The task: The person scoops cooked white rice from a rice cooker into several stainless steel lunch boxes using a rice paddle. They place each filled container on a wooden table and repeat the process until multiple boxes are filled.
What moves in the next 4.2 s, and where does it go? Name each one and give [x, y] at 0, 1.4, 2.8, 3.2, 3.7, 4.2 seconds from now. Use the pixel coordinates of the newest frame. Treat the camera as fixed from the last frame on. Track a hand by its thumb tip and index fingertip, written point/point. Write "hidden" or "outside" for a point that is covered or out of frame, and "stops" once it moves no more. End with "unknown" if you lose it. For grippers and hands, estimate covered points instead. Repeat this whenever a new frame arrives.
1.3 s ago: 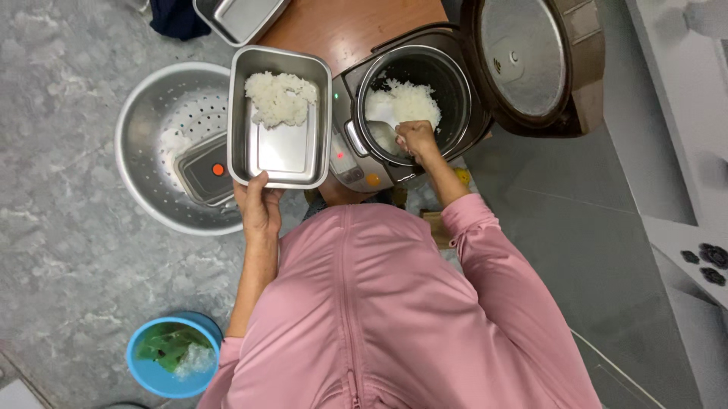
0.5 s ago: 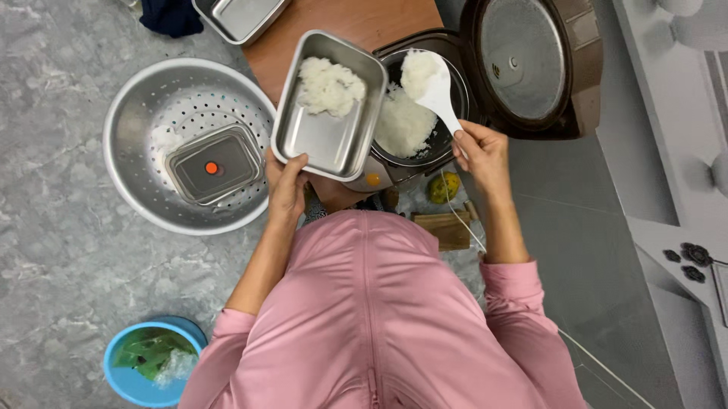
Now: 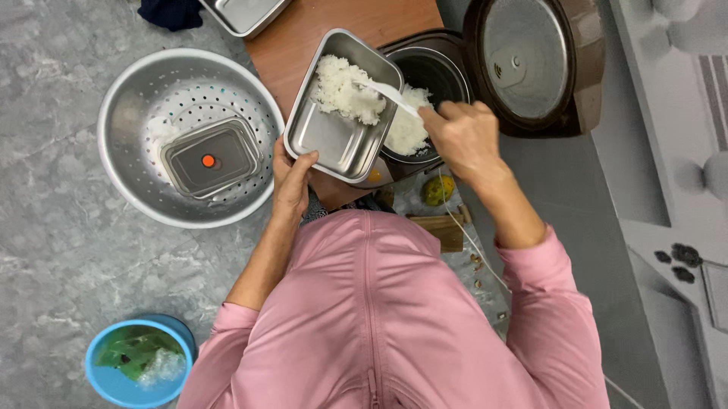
stainless steel lunch box: [344, 106] [291, 114] [322, 109] [349, 108] stops
white plastic rice paddle: [392, 95] [407, 141] [428, 96] [345, 102] [348, 100] [362, 92]
left hand: [313, 152]/[296, 129] [272, 168]/[253, 149] [297, 159]/[280, 139] [320, 157]/[304, 136] stops
right hand: [431, 123]/[424, 113] [425, 154]/[427, 154] [440, 136]/[434, 127] [366, 136]/[364, 128] [370, 139]/[373, 131] [384, 133]/[389, 124]

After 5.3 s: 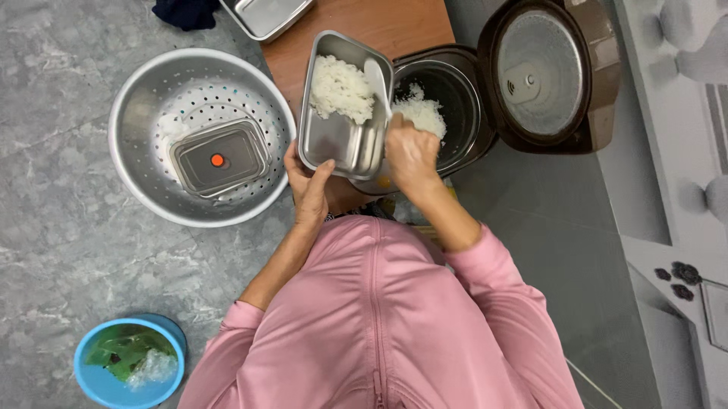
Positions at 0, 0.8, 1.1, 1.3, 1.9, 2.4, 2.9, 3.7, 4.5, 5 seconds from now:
stainless steel lunch box: [346, 106] [258, 116] [237, 144] [201, 196] [85, 298] outside outside outside outside outside
white plastic rice paddle: [379, 89] [435, 129] [430, 125] [425, 128] [433, 136] stops
left hand: [331, 163]/[300, 139] [233, 167]/[217, 153] [210, 199]/[193, 184] [177, 262]/[167, 246] [60, 370]/[58, 361] outside outside outside outside outside
right hand: [404, 130]/[403, 119] [435, 148]/[438, 146] [430, 146]/[434, 144] [419, 145]/[431, 135] [145, 301]/[159, 270] outside outside outside outside outside

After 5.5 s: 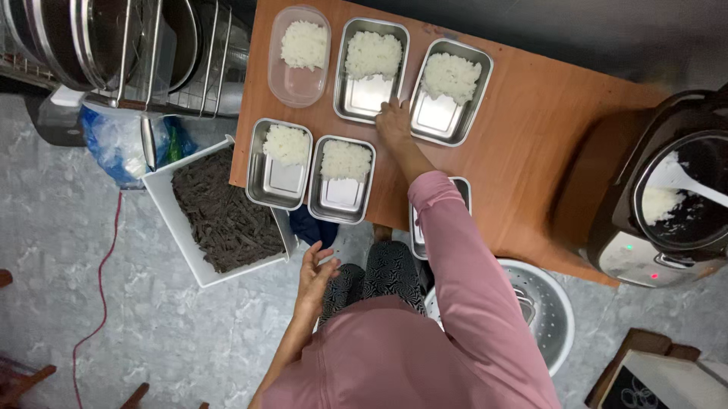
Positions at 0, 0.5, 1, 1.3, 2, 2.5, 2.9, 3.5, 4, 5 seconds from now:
stainless steel lunch box: [432, 218] [432, 218] [427, 225] [384, 302] outside outside outside [665, 397] [651, 358] [656, 327]
white plastic rice paddle: [686, 182] [686, 182] [686, 182] [686, 182] [686, 182] [686, 182] [686, 182] [686, 182] [686, 182] [651, 142]
left hand: [334, 260]/[320, 243] [335, 259]/[324, 241] [349, 289]/[350, 270] [343, 342]/[339, 308] outside outside outside outside [652, 408]/[641, 389] [691, 374]/[660, 355]
right hand: [383, 121]/[382, 118] [428, 137]/[438, 123] [447, 246]/[451, 242] [399, 326]/[404, 320] outside outside outside outside outside [695, 143]/[687, 141]

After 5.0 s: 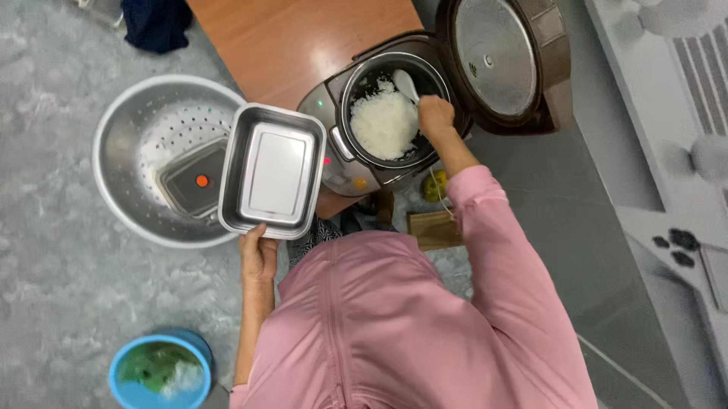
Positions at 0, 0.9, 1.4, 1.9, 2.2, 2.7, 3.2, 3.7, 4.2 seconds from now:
stainless steel lunch box: [272, 170] [291, 199] [285, 198] [289, 200] [288, 194] [286, 186] [290, 175] [316, 154] [351, 147]
white plastic rice paddle: [407, 89] [373, 130] [368, 111] [395, 125] [409, 124] [385, 147] [379, 125] [419, 123] [381, 121]
left hand: [262, 228]/[259, 209] [294, 257]/[289, 240] [285, 258]/[273, 241] [287, 257]/[278, 239] [286, 250]/[280, 232] [282, 243]/[276, 225] [282, 233]/[275, 214] [300, 205]/[291, 188] [326, 192]/[319, 174]
right hand: [428, 112]/[427, 109] [402, 139]/[399, 133] [395, 125]/[395, 124] [414, 135]/[412, 134] [426, 134]/[423, 133] [395, 156]/[396, 157] [381, 127]/[382, 132] [426, 145]/[419, 135] [411, 151]/[406, 138]

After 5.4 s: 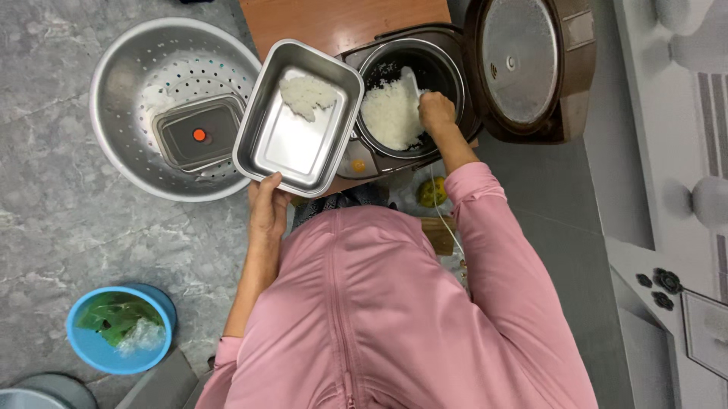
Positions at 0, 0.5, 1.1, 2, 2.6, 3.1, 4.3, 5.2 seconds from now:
stainless steel lunch box: [298, 118] [292, 122] [288, 125] [281, 127] [333, 105] [347, 105] [345, 109] [338, 106]
white plastic rice paddle: [412, 89] [406, 113] [407, 118] [386, 98] [446, 105] [386, 90] [366, 105] [379, 114]
left hand: [275, 175]/[274, 158] [272, 177]/[272, 160] [268, 180]/[270, 166] [261, 180]/[257, 163] [305, 150]/[295, 129] [318, 150]/[312, 130] [314, 163]/[313, 141] [313, 163]/[303, 136]
right hand: [425, 109]/[424, 108] [427, 125]/[423, 123] [427, 130]/[427, 131] [395, 114]/[390, 118] [454, 137]/[449, 125] [409, 129]/[411, 116] [399, 146]/[398, 135] [420, 136]/[420, 131]

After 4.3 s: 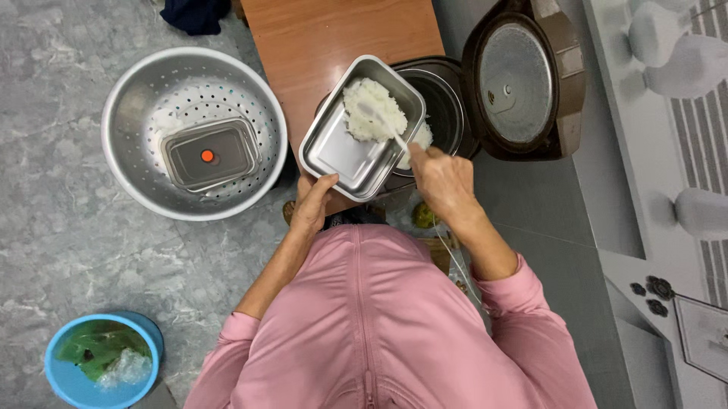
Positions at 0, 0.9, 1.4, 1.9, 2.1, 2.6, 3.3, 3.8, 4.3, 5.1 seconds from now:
stainless steel lunch box: [362, 127] [356, 124] [350, 124] [316, 122] [321, 131] [315, 132] [324, 134] [351, 130] [363, 132] [363, 127]
white plastic rice paddle: [384, 123] [396, 131] [363, 129] [426, 127] [420, 125] [394, 155] [395, 117] [426, 118] [386, 130] [363, 126]
left hand: [333, 177]/[330, 157] [333, 176]/[321, 152] [327, 178]/[317, 155] [301, 179]/[288, 162] [303, 184]/[293, 168] [300, 185]/[288, 168] [303, 184]/[292, 166] [329, 174]/[320, 158] [335, 172]/[334, 158] [331, 172]/[333, 157]
right hand: [415, 160]/[413, 150] [434, 151]/[434, 146] [404, 157]/[397, 149] [444, 138]/[445, 138] [438, 139]/[436, 139] [408, 161]/[414, 163] [402, 130]/[398, 132] [437, 155]/[433, 143] [414, 167]/[414, 157] [402, 156]/[397, 146]

